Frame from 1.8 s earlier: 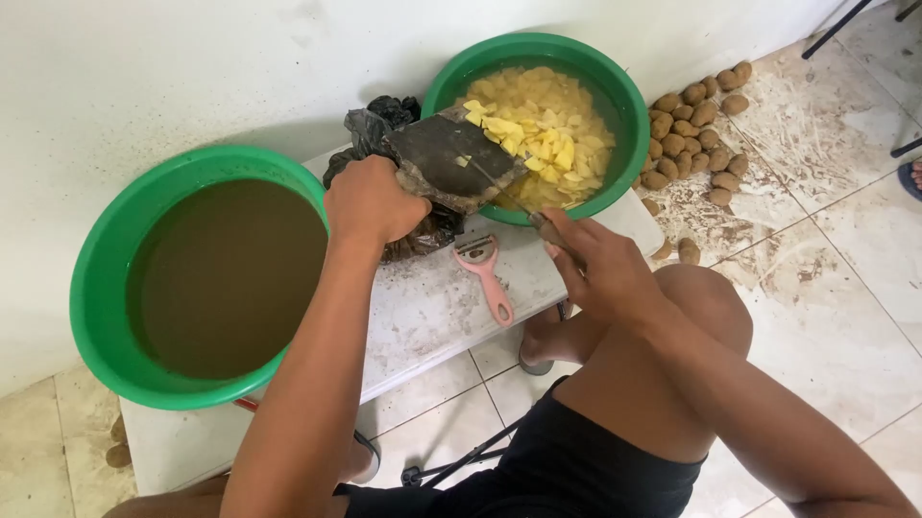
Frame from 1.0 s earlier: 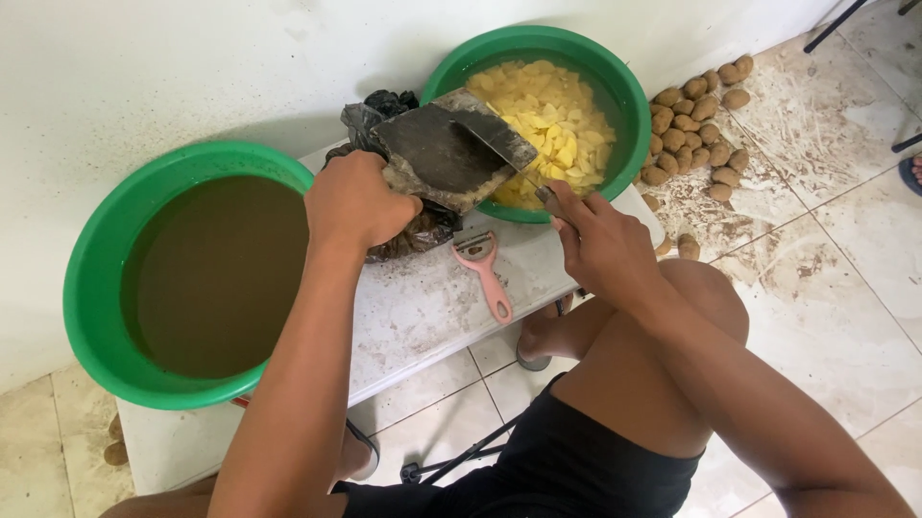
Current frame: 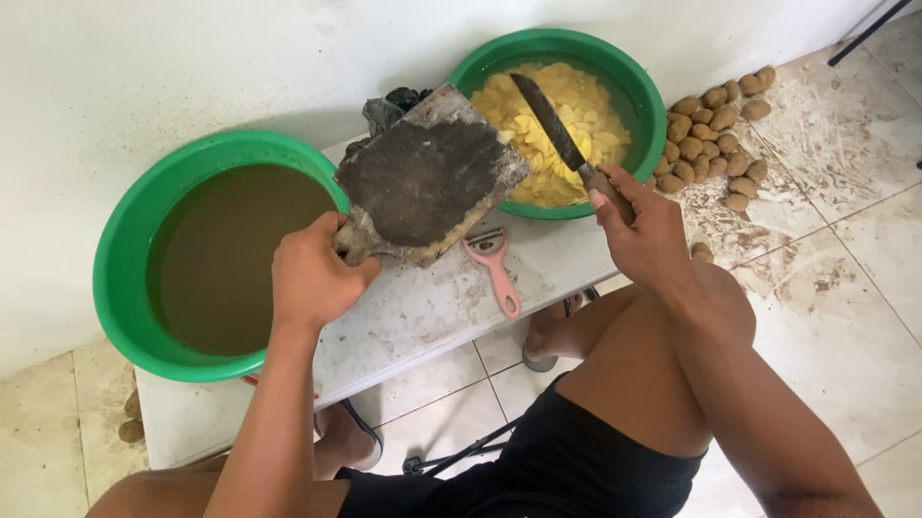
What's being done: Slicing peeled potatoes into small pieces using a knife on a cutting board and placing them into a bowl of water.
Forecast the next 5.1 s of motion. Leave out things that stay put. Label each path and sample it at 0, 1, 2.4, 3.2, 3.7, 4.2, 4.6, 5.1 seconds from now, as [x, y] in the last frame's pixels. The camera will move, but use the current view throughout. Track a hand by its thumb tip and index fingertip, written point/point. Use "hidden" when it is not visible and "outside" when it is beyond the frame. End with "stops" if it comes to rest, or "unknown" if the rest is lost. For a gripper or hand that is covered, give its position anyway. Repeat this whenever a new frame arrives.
dark wooden cutting board: [429, 177] [425, 149] [417, 325] [402, 324] stops
wooden-handled knife: [575, 158] [564, 183] [494, 295] [435, 317] stops
peeled potato (one half after cutting): hidden hidden hidden hidden hidden [509, 134] [522, 105] [515, 128]
bunch of yellow potato slices: [556, 141] [556, 141] [556, 141] [556, 141] [510, 117] hidden hidden hidden
left hand: [367, 258]/[347, 224] [376, 221]/[348, 185] [354, 375]/[346, 331] [338, 373]/[327, 338] [339, 371]/[328, 341] [343, 368]/[331, 338] stops
right hand: [600, 197]/[603, 169] [585, 223]/[587, 190] [524, 312]/[501, 284] [497, 219]/[480, 214] [522, 128]/[520, 125] [518, 159]/[507, 125] [522, 127]/[516, 95] [511, 143]/[517, 120]

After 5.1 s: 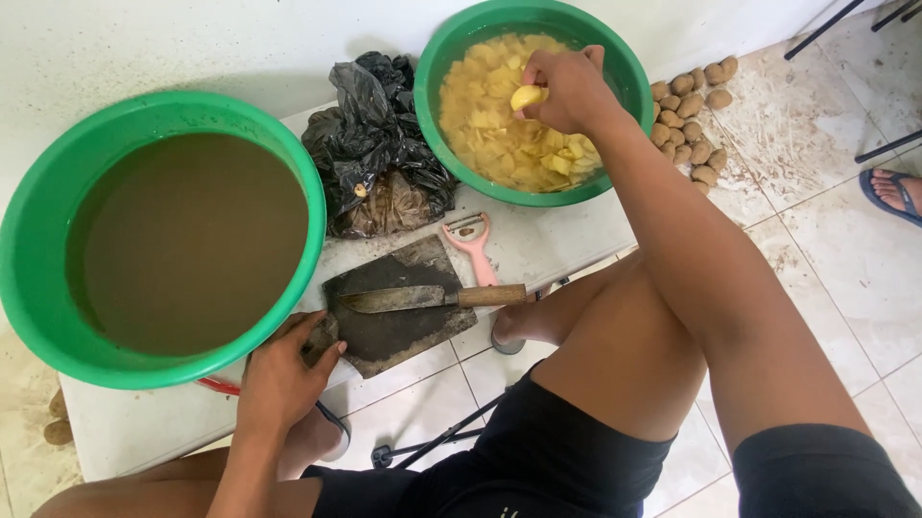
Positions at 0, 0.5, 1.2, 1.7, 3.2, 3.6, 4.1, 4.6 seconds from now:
wooden-handled knife: [435, 298] [435, 298] [435, 298] [435, 298] [454, 307] [466, 293] [474, 300] [441, 324]
peeled potato (one half after cutting): [527, 98] [528, 93] [526, 82] [524, 115] [407, 252] [379, 323] [399, 309] [397, 306]
left hand: [337, 348]/[322, 316] [343, 347]/[329, 312] [411, 293]/[406, 258] [507, 178]/[475, 125] [417, 259]/[402, 215] [395, 330]/[379, 300] [404, 318]/[385, 294] [404, 313]/[385, 291]
right hand: [522, 114]/[531, 89] [526, 108]/[531, 86] [525, 98]/[524, 63] [516, 128]/[530, 92] [503, 322]/[487, 284] [499, 323]/[498, 287] [499, 336]/[493, 325] [458, 372]/[459, 357]

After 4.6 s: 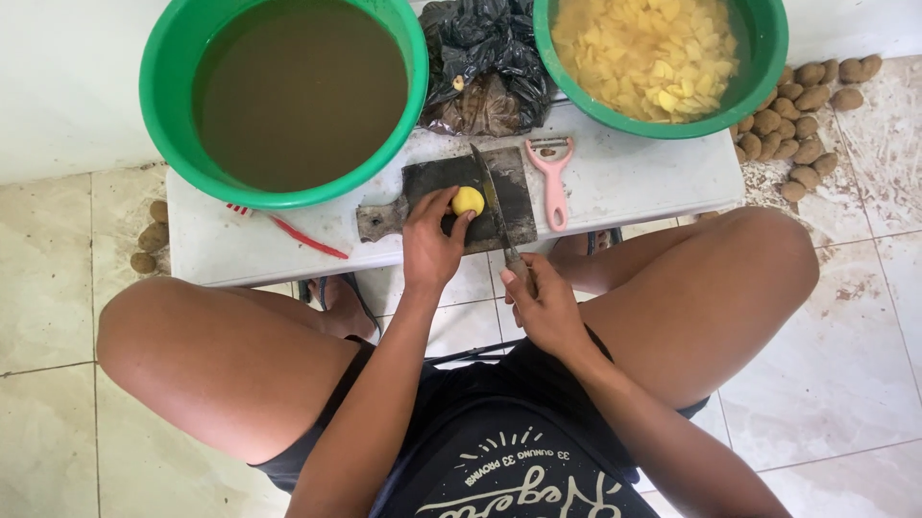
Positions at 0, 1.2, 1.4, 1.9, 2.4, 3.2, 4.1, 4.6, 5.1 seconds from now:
wooden-handled knife: [503, 230] [485, 225] [482, 224] [483, 223] [482, 224] [478, 225] [482, 228] [501, 221] [530, 213]
peeled potato (one half after cutting): [467, 203] [467, 199] [466, 198] [471, 198] [471, 198] [471, 198] [471, 198] [470, 201] [444, 194]
left hand: [470, 213]/[458, 188] [468, 210]/[461, 187] [468, 210]/[459, 189] [450, 210]/[455, 165] [443, 189]/[471, 148] [447, 197]/[469, 154] [451, 193]/[472, 155] [473, 212]/[461, 181] [467, 196]/[471, 188]
right hand: [509, 273]/[511, 265] [492, 270]/[507, 255] [487, 270]/[505, 255] [490, 272]/[507, 264] [485, 271]/[504, 262] [485, 274]/[507, 266] [488, 268]/[508, 269] [500, 258]/[520, 248] [530, 250]/[548, 242]

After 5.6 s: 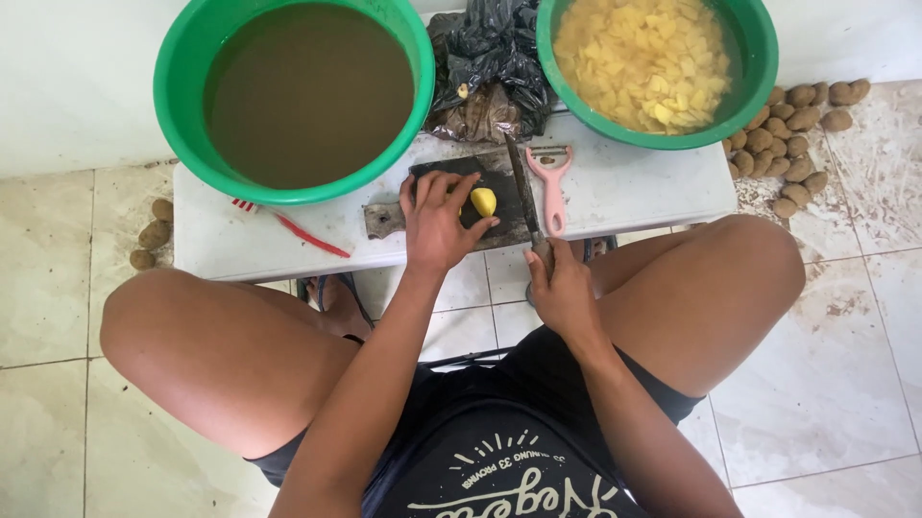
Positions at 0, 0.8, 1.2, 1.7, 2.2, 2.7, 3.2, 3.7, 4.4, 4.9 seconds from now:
wooden-handled knife: [529, 214] [516, 219] [502, 226] [501, 221] [495, 219] [493, 222] stops
left hand: [492, 221]/[478, 177] [458, 214]/[443, 188] [474, 210]/[464, 189] [474, 200]/[471, 181] [477, 201]/[473, 187] [464, 198]/[463, 175] [447, 184]/[478, 152] [448, 184]/[479, 152] [450, 188]/[479, 153] [450, 192]/[476, 163]
right hand: [529, 253]/[545, 245] [518, 257]/[534, 248] [504, 265]/[521, 253] [502, 260]/[515, 251] [495, 261]/[512, 251] [495, 262]/[511, 253] [493, 259]/[511, 251] [492, 260]/[511, 252] [492, 264]/[512, 252] [491, 267]/[509, 260]

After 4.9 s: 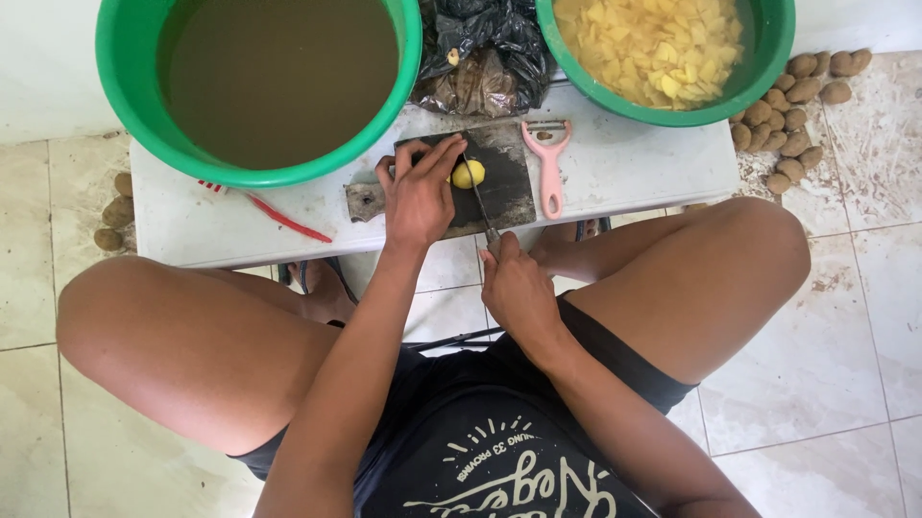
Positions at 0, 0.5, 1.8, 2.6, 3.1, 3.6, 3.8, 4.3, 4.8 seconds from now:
wooden-handled knife: [483, 211] [486, 212] [528, 200] [511, 207] [483, 209] [468, 214] stops
left hand: [440, 174]/[467, 142] [463, 183]/[461, 170] [475, 185]/[485, 162] [458, 181]/[453, 148] [434, 188]/[430, 166] [432, 182]/[436, 160] [434, 185]/[437, 166] [429, 188]/[433, 141] [419, 187]/[443, 143]
right hand: [485, 254]/[504, 245] [491, 253]/[506, 241] [528, 242]/[542, 233] [512, 246]/[528, 236] [487, 254]/[503, 237] [473, 257]/[487, 239] stops

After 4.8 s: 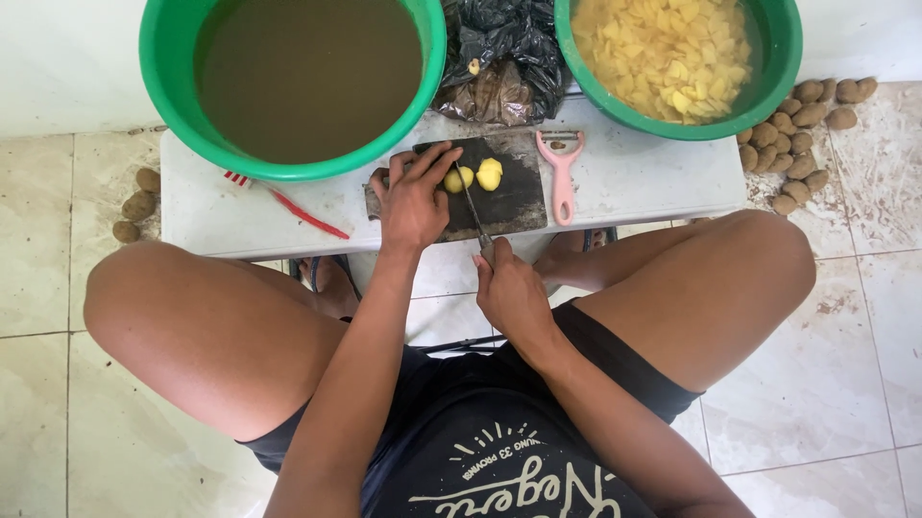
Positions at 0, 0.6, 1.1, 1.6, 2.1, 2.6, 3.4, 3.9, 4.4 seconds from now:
wooden-handled knife: [475, 219] [495, 209] [543, 204] [493, 220] [477, 216] [484, 216] [482, 216] [480, 217] [478, 223]
left hand: [434, 192]/[460, 150] [452, 191]/[456, 159] [450, 192]/[470, 179] [455, 194]/[450, 172] [455, 191]/[452, 172] [459, 195]/[455, 169] [460, 192]/[457, 170] [462, 192]/[459, 171] [439, 201]/[467, 150]
right hand: [480, 260]/[496, 248] [496, 256]/[512, 240] [540, 243]/[557, 234] [492, 259]/[508, 245] [477, 258]/[495, 244] [483, 258]/[499, 246] [483, 259]/[500, 247] [481, 261]/[499, 248] [477, 267]/[496, 255]

